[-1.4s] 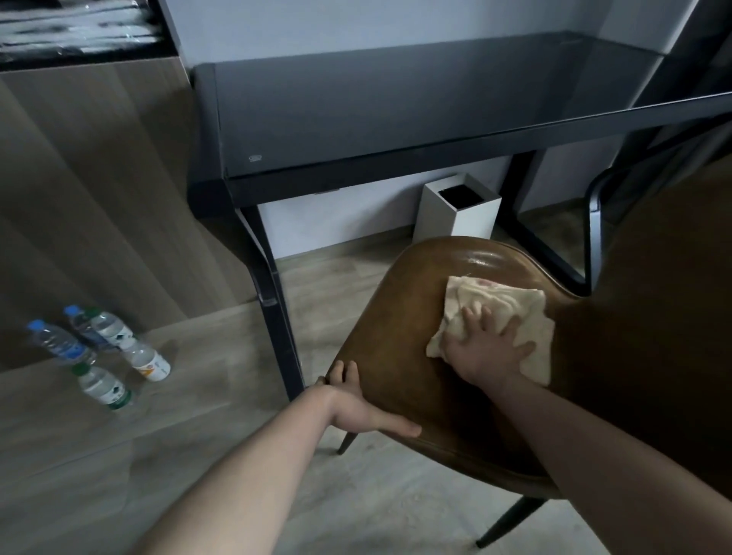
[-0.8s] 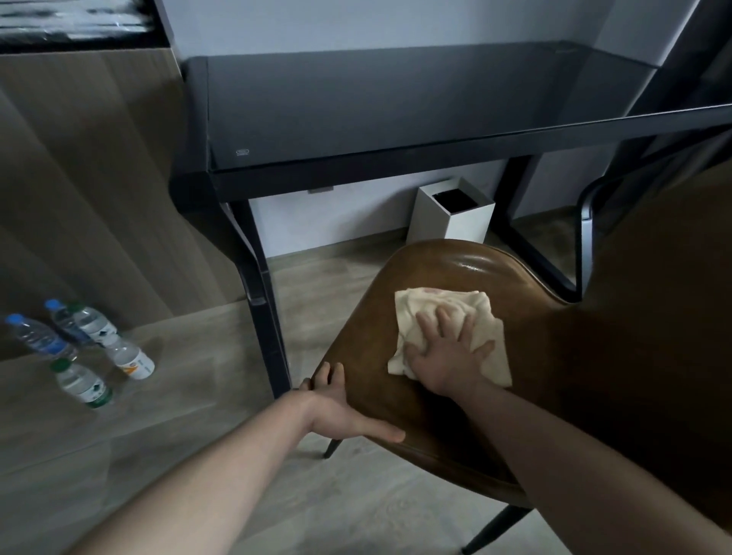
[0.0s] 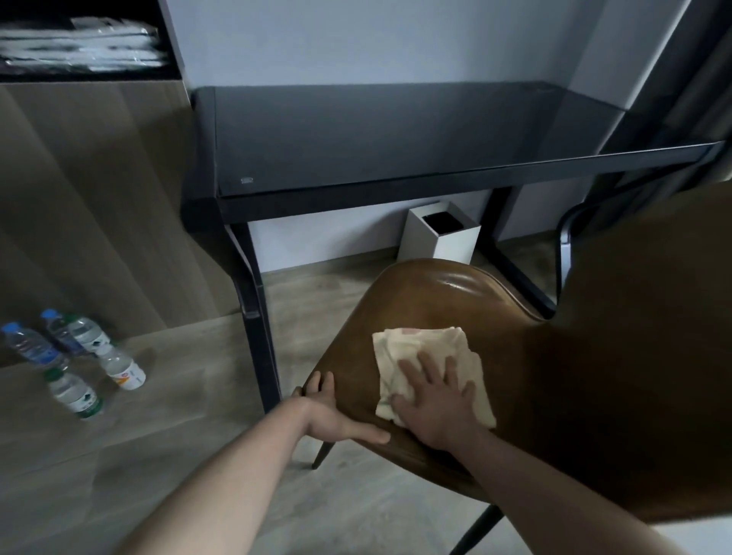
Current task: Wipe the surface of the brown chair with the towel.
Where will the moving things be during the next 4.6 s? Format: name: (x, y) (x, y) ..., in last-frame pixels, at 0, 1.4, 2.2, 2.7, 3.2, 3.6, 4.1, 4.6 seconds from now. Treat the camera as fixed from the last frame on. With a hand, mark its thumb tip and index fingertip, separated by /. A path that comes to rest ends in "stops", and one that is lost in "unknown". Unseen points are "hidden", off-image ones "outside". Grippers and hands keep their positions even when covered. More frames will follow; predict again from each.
cream towel: (430, 373) (479, 390) (451, 345) (428, 365) (416, 306) (397, 359) (466, 340) (487, 316)
brown leather chair: (520, 378) (531, 377) (527, 368) (525, 368) (505, 363) (531, 369) (522, 365) (522, 363)
right hand: (393, 392)/(404, 355) (420, 389)/(449, 368) (408, 353)/(429, 324) (388, 378)/(395, 344) (377, 315)/(390, 291) (374, 380)/(365, 356) (428, 342)/(445, 318) (446, 322)/(466, 304)

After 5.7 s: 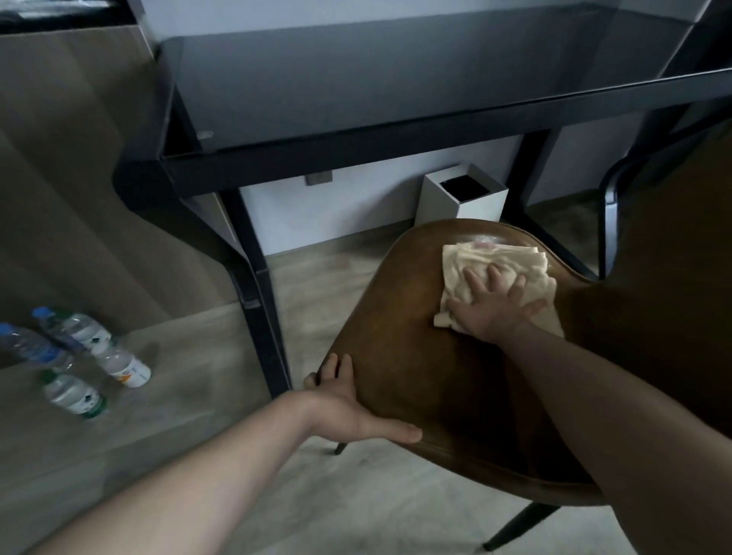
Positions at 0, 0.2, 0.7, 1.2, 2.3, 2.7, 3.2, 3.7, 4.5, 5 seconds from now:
cream towel: (498, 287) (493, 295) (489, 398) (506, 345) (461, 384) (436, 323) (443, 302) (455, 379) (452, 326) (523, 373)
brown leather chair: (566, 355) (572, 349) (592, 354) (580, 356) (582, 353) (583, 354) (580, 352) (584, 354) (579, 348) (592, 348)
right hand: (445, 297)/(465, 268) (441, 302)/(461, 280) (454, 422)/(453, 387) (444, 349)/(477, 315) (428, 393)/(423, 368) (397, 340)/(403, 301) (400, 318)/(414, 285) (402, 407)/(420, 363) (405, 349)/(418, 306) (465, 388)/(481, 345)

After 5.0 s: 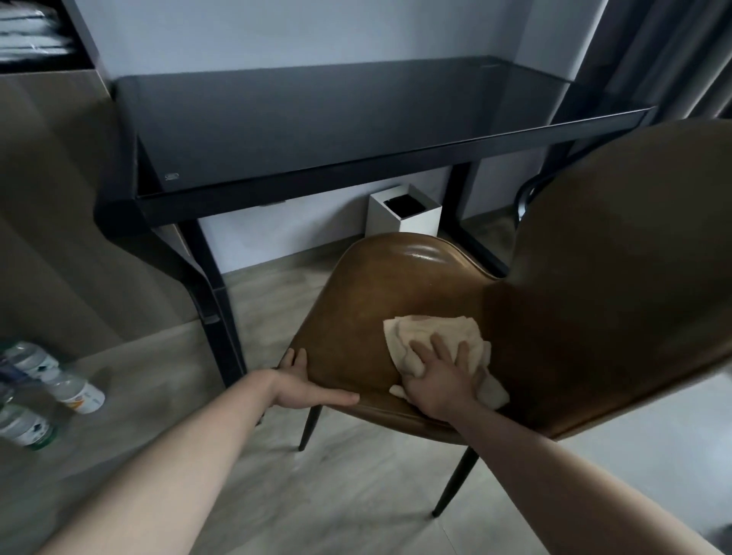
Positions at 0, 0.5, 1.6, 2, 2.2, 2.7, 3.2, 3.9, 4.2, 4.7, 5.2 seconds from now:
cream towel: (441, 356) (439, 291) (441, 275) (432, 310) (426, 343) (456, 414) outside outside outside outside outside
brown leather chair: (492, 332) (484, 331) (477, 330) (486, 328) (488, 327) (553, 312) (553, 312) (556, 338) (557, 353) (502, 391) (405, 393)
left hand: (361, 398)/(300, 350) (357, 397)/(303, 348) (356, 396)/(306, 344) (361, 391)/(307, 341) (361, 390)/(303, 346) (339, 344)/(352, 310) outside outside outside (722, 419)/(712, 376) (389, 439)/(417, 411)
right hand: (398, 371)/(411, 337) (391, 298)/(415, 276) (393, 286)/(417, 261) (393, 325)/(405, 302) (397, 359)/(401, 339) (452, 383)/(442, 370) outside/(721, 419) outside outside outside outside

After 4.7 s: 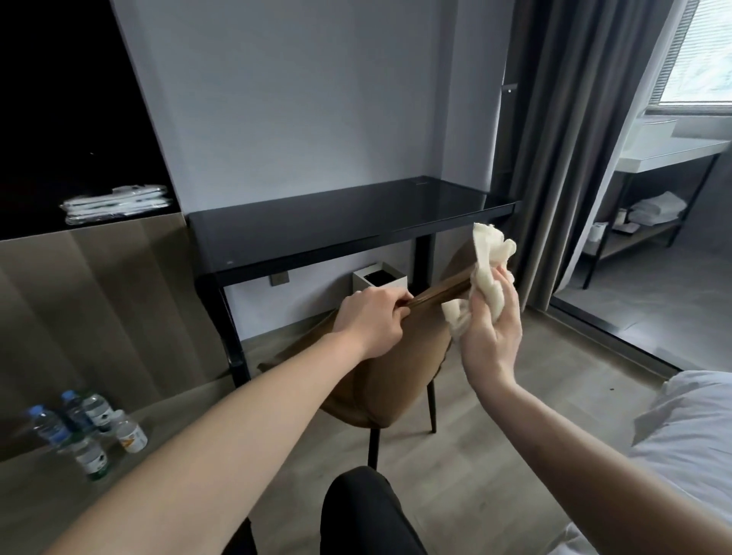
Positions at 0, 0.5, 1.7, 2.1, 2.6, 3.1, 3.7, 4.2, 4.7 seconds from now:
cream towel: (483, 278) (424, 279) (441, 273) (412, 280) (438, 270) (401, 297) (404, 322) (423, 311) (407, 330)
brown leather chair: (395, 349) (347, 355) (348, 348) (351, 353) (352, 350) (348, 354) (348, 347) (355, 351) (357, 345)
left hand: (405, 304)/(411, 296) (311, 315)/(321, 310) (331, 286)/(324, 314) (333, 286)/(334, 312) (333, 283)/(329, 311) (329, 288)/(332, 310) (329, 283)/(327, 305) (330, 287)/(328, 314) (341, 283)/(336, 305)
right hand: (478, 288)/(489, 263) (409, 283)/(406, 260) (451, 258)/(449, 248) (402, 277)/(393, 263) (450, 250)/(448, 241) (398, 283)/(431, 276) (402, 297)/(406, 292) (436, 292)/(437, 277) (399, 304)/(402, 305)

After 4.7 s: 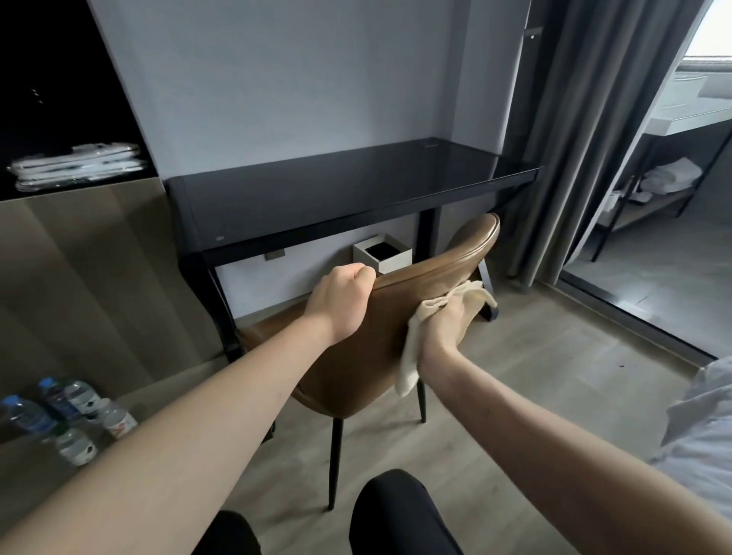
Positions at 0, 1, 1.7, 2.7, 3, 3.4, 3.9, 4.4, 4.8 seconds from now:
cream towel: (438, 322) (422, 341) (450, 307) (454, 301) (457, 304) (427, 339) (444, 321) (412, 354) (436, 325)
brown leather chair: (375, 336) (371, 330) (382, 323) (387, 325) stops
right hand: (430, 292)/(430, 291) (442, 315)/(450, 305) (441, 305)/(463, 290) (445, 304)/(469, 289) (460, 292)/(460, 284) (435, 317)/(443, 312) (453, 303)/(450, 293) (428, 323)/(418, 330) (439, 316)/(451, 301)

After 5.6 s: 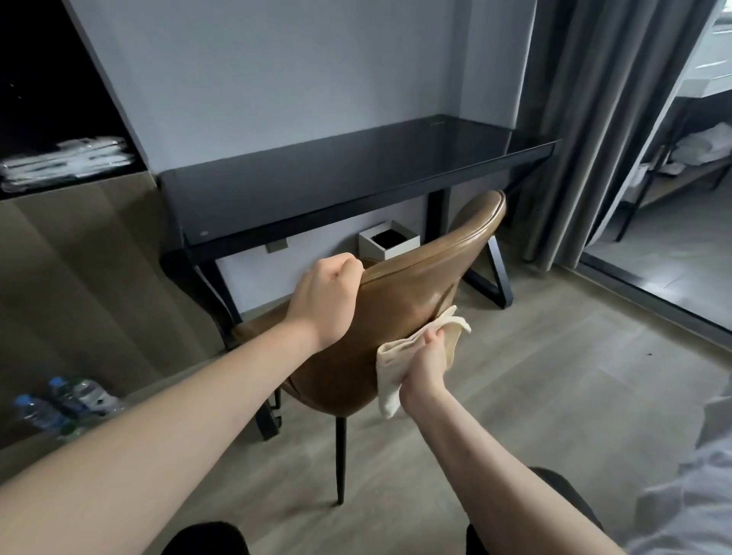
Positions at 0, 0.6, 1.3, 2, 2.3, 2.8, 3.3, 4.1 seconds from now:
cream towel: (414, 351) (439, 332) (402, 359) (447, 323) (428, 337) (439, 315) (448, 316) (413, 348)
brown leather chair: (377, 325) (385, 319) (373, 327) (388, 312) (380, 321) (386, 316) (393, 306) (384, 310)
left hand: (356, 260)/(349, 291) (356, 259)/(348, 286) (357, 259)/(351, 290) (355, 259)/(349, 285) (356, 258)/(352, 287) (356, 256)/(351, 287) (358, 256)/(348, 283) (475, 232)/(446, 259)
right hand: (426, 334)/(423, 329) (443, 309)/(445, 297) (429, 334)/(414, 325) (447, 313)/(442, 300) (435, 317)/(441, 305) (436, 312)/(454, 295) (462, 288)/(445, 285) (423, 331)/(431, 316)

